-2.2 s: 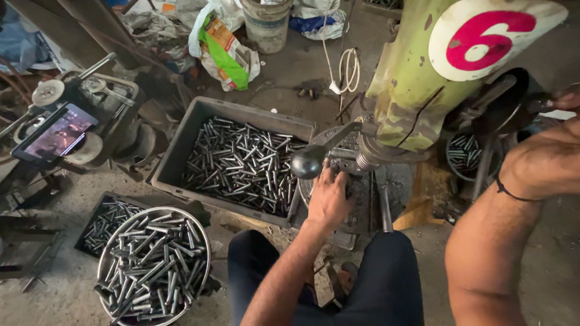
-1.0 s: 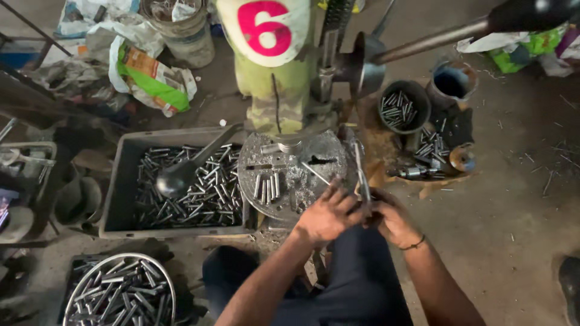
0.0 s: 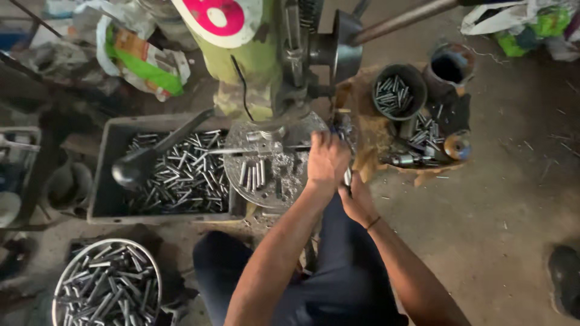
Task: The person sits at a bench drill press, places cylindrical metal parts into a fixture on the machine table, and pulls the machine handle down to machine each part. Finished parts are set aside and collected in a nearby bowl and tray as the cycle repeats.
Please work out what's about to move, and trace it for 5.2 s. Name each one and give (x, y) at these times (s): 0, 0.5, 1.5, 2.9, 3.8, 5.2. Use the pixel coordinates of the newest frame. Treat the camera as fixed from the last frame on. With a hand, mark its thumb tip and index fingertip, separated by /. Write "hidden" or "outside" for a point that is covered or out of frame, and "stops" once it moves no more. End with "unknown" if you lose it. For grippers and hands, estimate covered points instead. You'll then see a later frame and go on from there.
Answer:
thin steel push rod: (299, 148) (324, 145) (296, 166) stops
thick steel striking bar: (347, 172) (369, 151) (308, 165) stops
short steel pin: (243, 174) (243, 174) (235, 158) hidden (207, 141) hidden
left hand: (341, 153)/(338, 147) (366, 172)/(371, 160) (235, 166)/(232, 161) (249, 145)/(251, 132) (212, 150)/(215, 138) (254, 145)/(254, 122)
right hand: (344, 173)/(346, 159) (372, 165)/(364, 163) (339, 178)/(339, 171) (339, 174)/(340, 168) (368, 178)/(369, 171) (373, 63)/(361, 60)

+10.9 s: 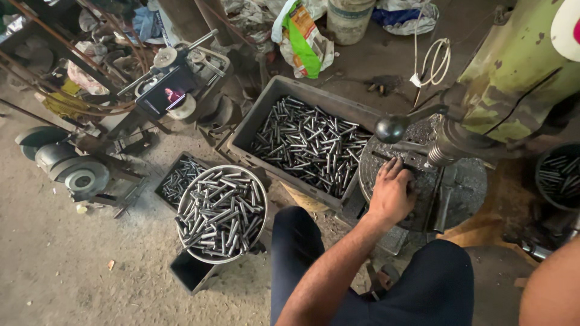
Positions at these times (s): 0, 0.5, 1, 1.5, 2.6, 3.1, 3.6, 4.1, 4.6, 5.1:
thin steel push rod: (433, 199) (433, 199) (433, 199) (433, 199) (433, 199) (433, 199) (433, 199) (433, 199) (433, 199) (446, 195)
thick steel striking bar: (444, 203) (444, 203) (444, 203) (444, 203) (444, 203) (444, 203) (444, 203) (444, 203) (444, 203) (463, 209)
left hand: (413, 191)/(409, 177) (414, 191)/(409, 179) (414, 192)/(408, 181) (417, 192)/(411, 181) (416, 193)/(413, 182) (417, 192)/(412, 181) (417, 194)/(413, 180) (417, 193)/(412, 182) (419, 208)/(420, 188) (443, 249)/(456, 241)

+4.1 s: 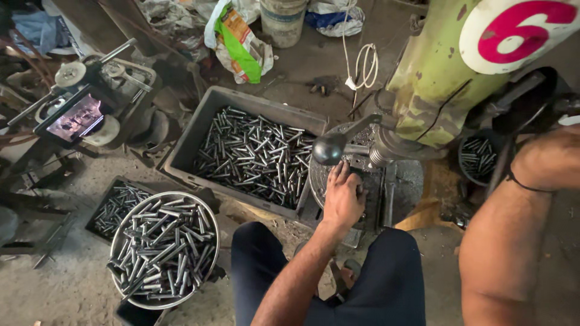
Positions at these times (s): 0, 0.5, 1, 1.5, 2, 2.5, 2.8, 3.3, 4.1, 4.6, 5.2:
thin steel push rod: (382, 196) (382, 196) (387, 190) (387, 183) (388, 177) (386, 176) (380, 174) (381, 174) (396, 179) (383, 185) (382, 195)
thick steel striking bar: (390, 199) (390, 199) (403, 201) (471, 222) (455, 209) (436, 211) (452, 209) (438, 208) (464, 212) (391, 194) (392, 198)
short steel pin: hidden hidden (328, 186) (328, 186) (328, 186) (328, 186) (328, 186) (328, 186) (328, 186) (328, 186) (313, 171)
left hand: (362, 191)/(357, 181) (366, 206)/(364, 187) (391, 242)/(401, 233) (421, 225)/(434, 218) (435, 206)/(434, 196) (433, 202)/(428, 193) (420, 197)/(418, 191) (419, 192)/(418, 186) (445, 206)/(447, 198) (366, 235)/(379, 219) (314, 172)/(312, 169)
right hand: (567, 115)/(560, 107) (537, 113)/(534, 111) (417, 222)/(409, 218) (445, 235)/(447, 230) (431, 224)/(436, 211) (418, 218)/(439, 200) (421, 213)/(453, 194) (418, 215)/(434, 197) (430, 209)/(435, 200) (388, 210)/(396, 197) (408, 217)/(413, 209)

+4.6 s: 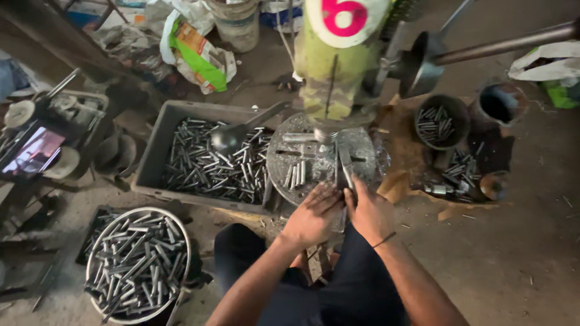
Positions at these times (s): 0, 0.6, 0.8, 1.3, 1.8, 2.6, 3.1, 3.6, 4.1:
short steel pin: (288, 176) (274, 165) (275, 148) hidden hidden hidden hidden hidden hidden
left hand: (330, 216)/(339, 198) (276, 166)/(275, 162) (287, 157)/(289, 150) (306, 169)/(304, 144) (296, 137)/(298, 124) (281, 151)/(286, 143) (302, 153)/(299, 132) (324, 171)/(303, 141) (318, 172)/(305, 150)
right hand: (348, 188)/(354, 175) (372, 192)/(376, 183) (372, 193)/(376, 186) (384, 195)/(387, 189) (375, 189)/(377, 184) (393, 191)/(396, 185) (491, 3)/(465, 14) outside outside

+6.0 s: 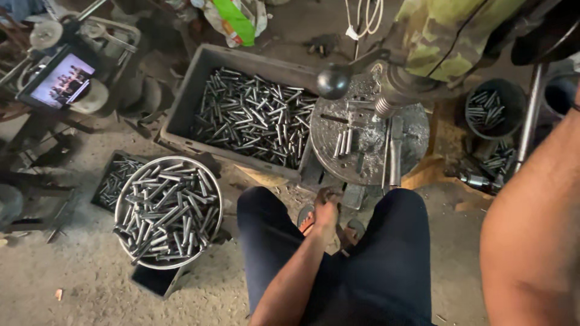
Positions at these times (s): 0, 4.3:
left hand: (339, 193)/(337, 185) (376, 217)/(372, 207)

